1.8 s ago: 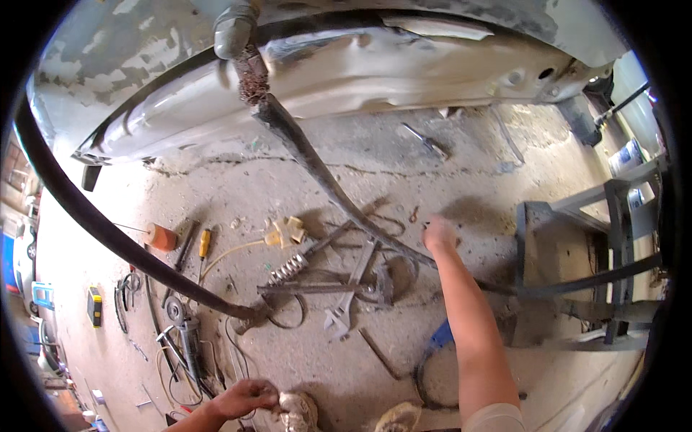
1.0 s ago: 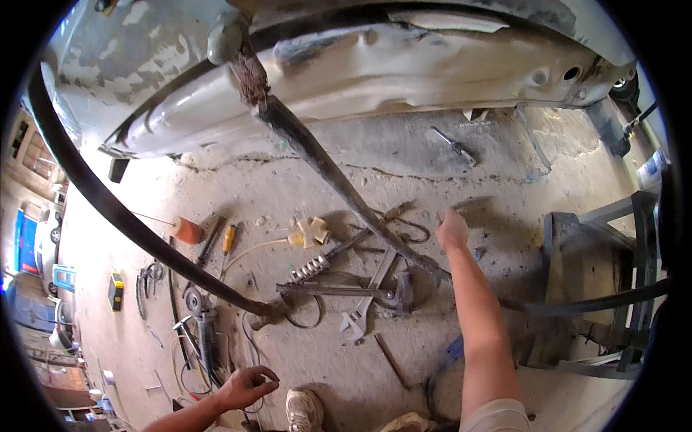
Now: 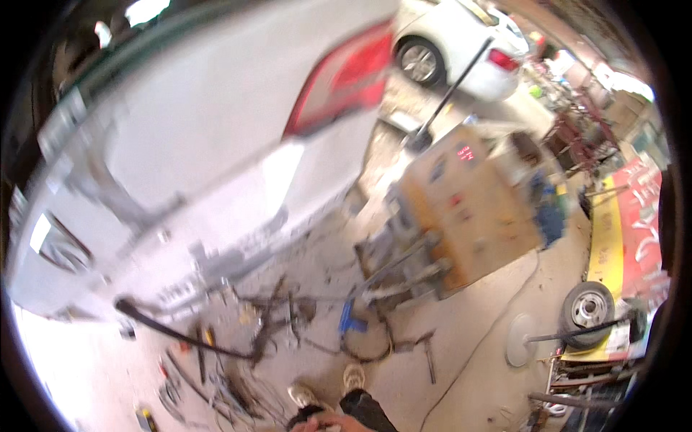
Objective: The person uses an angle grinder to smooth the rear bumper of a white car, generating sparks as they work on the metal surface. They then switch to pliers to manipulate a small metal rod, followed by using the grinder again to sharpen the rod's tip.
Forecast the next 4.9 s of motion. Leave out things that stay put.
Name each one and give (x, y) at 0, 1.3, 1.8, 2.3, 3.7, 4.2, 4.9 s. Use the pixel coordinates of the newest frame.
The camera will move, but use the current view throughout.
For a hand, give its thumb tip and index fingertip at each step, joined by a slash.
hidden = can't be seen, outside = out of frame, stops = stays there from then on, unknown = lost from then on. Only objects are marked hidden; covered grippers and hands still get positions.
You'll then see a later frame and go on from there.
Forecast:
pliers with yellow and green handles: hidden (559, 186) (554, 184) (590, 259) (527, 427) (531, 386) outside
left hand: (313, 416)/(323, 424) (415, 412)/(418, 426) (427, 416)/(440, 428) (499, 375)/(495, 385) outside outside outside
right hand: outside/(314, 423) (546, 201)/(557, 195) (551, 188)/(546, 197) (580, 264)/(560, 268) outside (530, 396)/(491, 399) outside

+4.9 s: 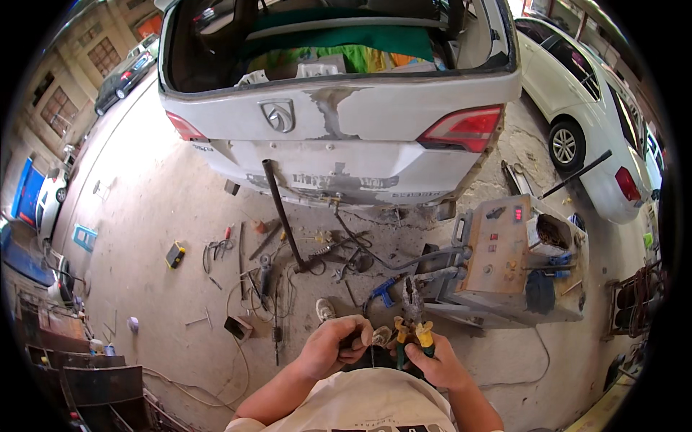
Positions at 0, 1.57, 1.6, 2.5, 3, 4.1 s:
pliers with yellow and green handles: (414, 330) (402, 346) (401, 347) (397, 343) (403, 353) (409, 335)
bunch of small metal washers: (362, 337) (377, 332) stops
left hand: (353, 324)/(368, 339) (373, 333)/(369, 328) (372, 333)/(368, 328) (369, 325)/(368, 324) (371, 339)/(381, 327) (361, 333)/(368, 332)
right hand: (409, 344)/(397, 341) (395, 365)/(390, 348) (395, 365)/(390, 348) (388, 364)/(390, 345) (393, 378)/(389, 355) (400, 349)/(393, 334)

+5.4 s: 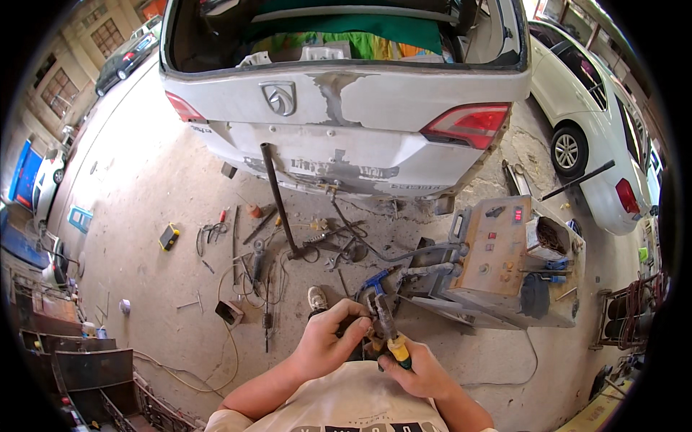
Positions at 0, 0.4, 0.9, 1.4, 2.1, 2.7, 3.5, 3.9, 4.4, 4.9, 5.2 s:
pliers with yellow and green handles: (393, 341) (394, 341) (462, 330) (481, 380) (451, 309) (462, 311) (427, 339) (424, 340) (419, 342) stops
bunch of small metal washers: (371, 327) (373, 325) (402, 287) (491, 317) (437, 296) (430, 320) (415, 322) (405, 323) (399, 326) (395, 335) (397, 331)
left hand: (366, 323)/(363, 316) (369, 319)/(362, 317) (403, 291)/(401, 293) (503, 302)/(496, 315) (439, 270)/(460, 282) (423, 323)/(432, 322) (409, 321)/(413, 316) (394, 323)/(395, 318) (390, 325)/(391, 323) (390, 318)/(393, 333) (398, 322)/(395, 327)
right hand: (380, 361)/(379, 344) (385, 360)/(383, 332) (452, 339)/(446, 335) (473, 380)/(472, 373) (432, 315)/(451, 299) (427, 333)/(440, 310) (419, 353)/(412, 339) (415, 357)/(413, 330) (411, 357)/(411, 345) (411, 361)/(404, 348) (408, 363)/(400, 349)

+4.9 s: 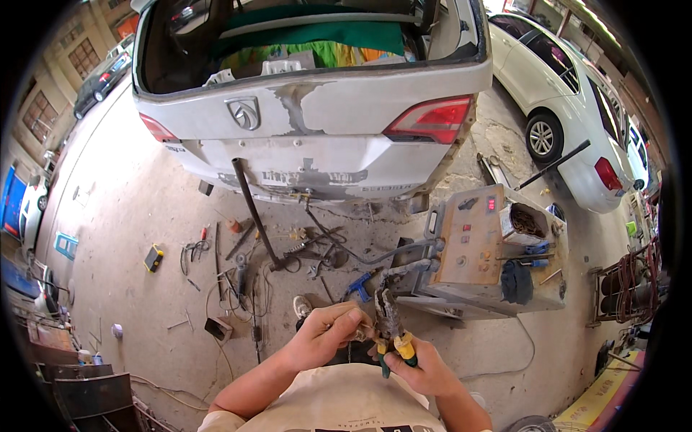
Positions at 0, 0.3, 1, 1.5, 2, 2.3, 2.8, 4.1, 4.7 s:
pliers with yellow and green handles: (395, 340) (392, 342) (387, 345) (385, 345) (381, 343) (382, 343) (384, 342) (388, 340) (380, 340)
left hand: (357, 316)/(364, 331) (366, 319)/(365, 324) (363, 329)/(354, 328) (356, 327)/(353, 327) (354, 325)/(355, 325) (355, 324)/(351, 327) (360, 321)/(356, 326) (361, 320)/(363, 324) (351, 322)/(350, 322)
right hand: (388, 357)/(380, 345) (386, 360)/(377, 347) (382, 364)/(378, 350) (377, 366)/(371, 353) (374, 361)/(371, 350) (374, 364)/(372, 344) (374, 365)/(371, 350) (378, 357)/(370, 344) (371, 362)/(367, 345)

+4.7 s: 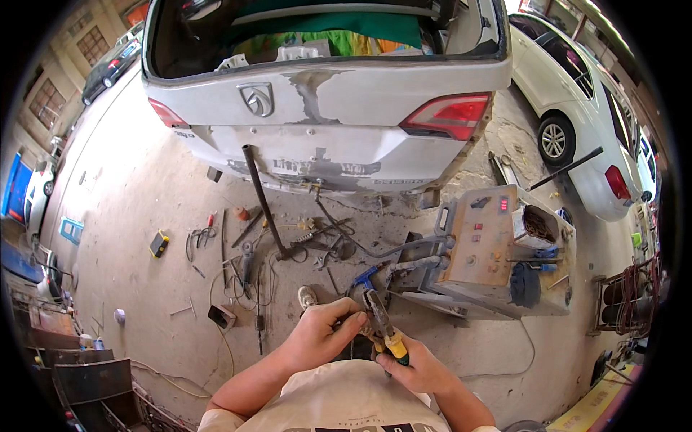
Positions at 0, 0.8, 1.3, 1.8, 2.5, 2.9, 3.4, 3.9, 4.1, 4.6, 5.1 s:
bunch of small metal washers: (367, 325) (369, 326) (370, 325) (369, 322) (365, 321) (361, 324) (358, 327) (357, 330) (354, 332) (356, 326) (358, 324)
left hand: (363, 319)/(361, 319) (362, 314)/(362, 318) (366, 317)/(359, 315) (364, 313)/(357, 313) (360, 310)/(359, 310) (359, 311)/(356, 310) (355, 311)/(351, 311) (353, 311)/(348, 310) (349, 313)/(346, 314) (352, 315)/(349, 316) (354, 312)/(352, 311)
right hand: (380, 360)/(375, 342) (382, 352)/(376, 343) (379, 356)/(373, 339) (381, 353)/(378, 335) (377, 354)/(373, 334) (379, 355)/(379, 319) (371, 355)/(369, 329) (372, 355)/(368, 333) (370, 356)/(366, 333) (371, 360)/(366, 347) (371, 356)/(369, 320)

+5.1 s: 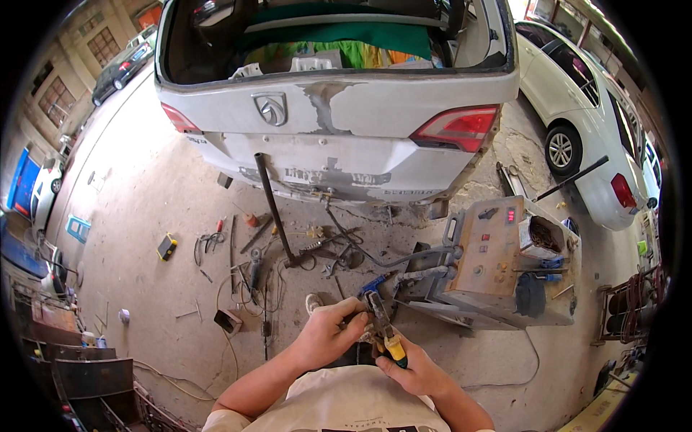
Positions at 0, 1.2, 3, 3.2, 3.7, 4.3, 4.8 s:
pliers with yellow and green handles: (389, 341) (395, 339) (552, 273) (561, 275) hidden hidden hidden
white plastic tub of copper washers: (542, 237) (542, 237) (542, 237) (542, 237) (536, 237) (521, 240) (322, 279)
left hand: (365, 318)/(362, 318) (367, 319)/(370, 317) (314, 304)/(320, 319) (316, 308)/(323, 317) (314, 334)/(312, 338) (287, 359)/(277, 362) (247, 360)/(245, 369)
right hand: (380, 362)/(378, 327) (386, 355)/(378, 345) (540, 285)/(561, 280) (551, 279)/(567, 277) (556, 248)/(553, 252) (549, 259)/(544, 265) (349, 283)/(361, 278)

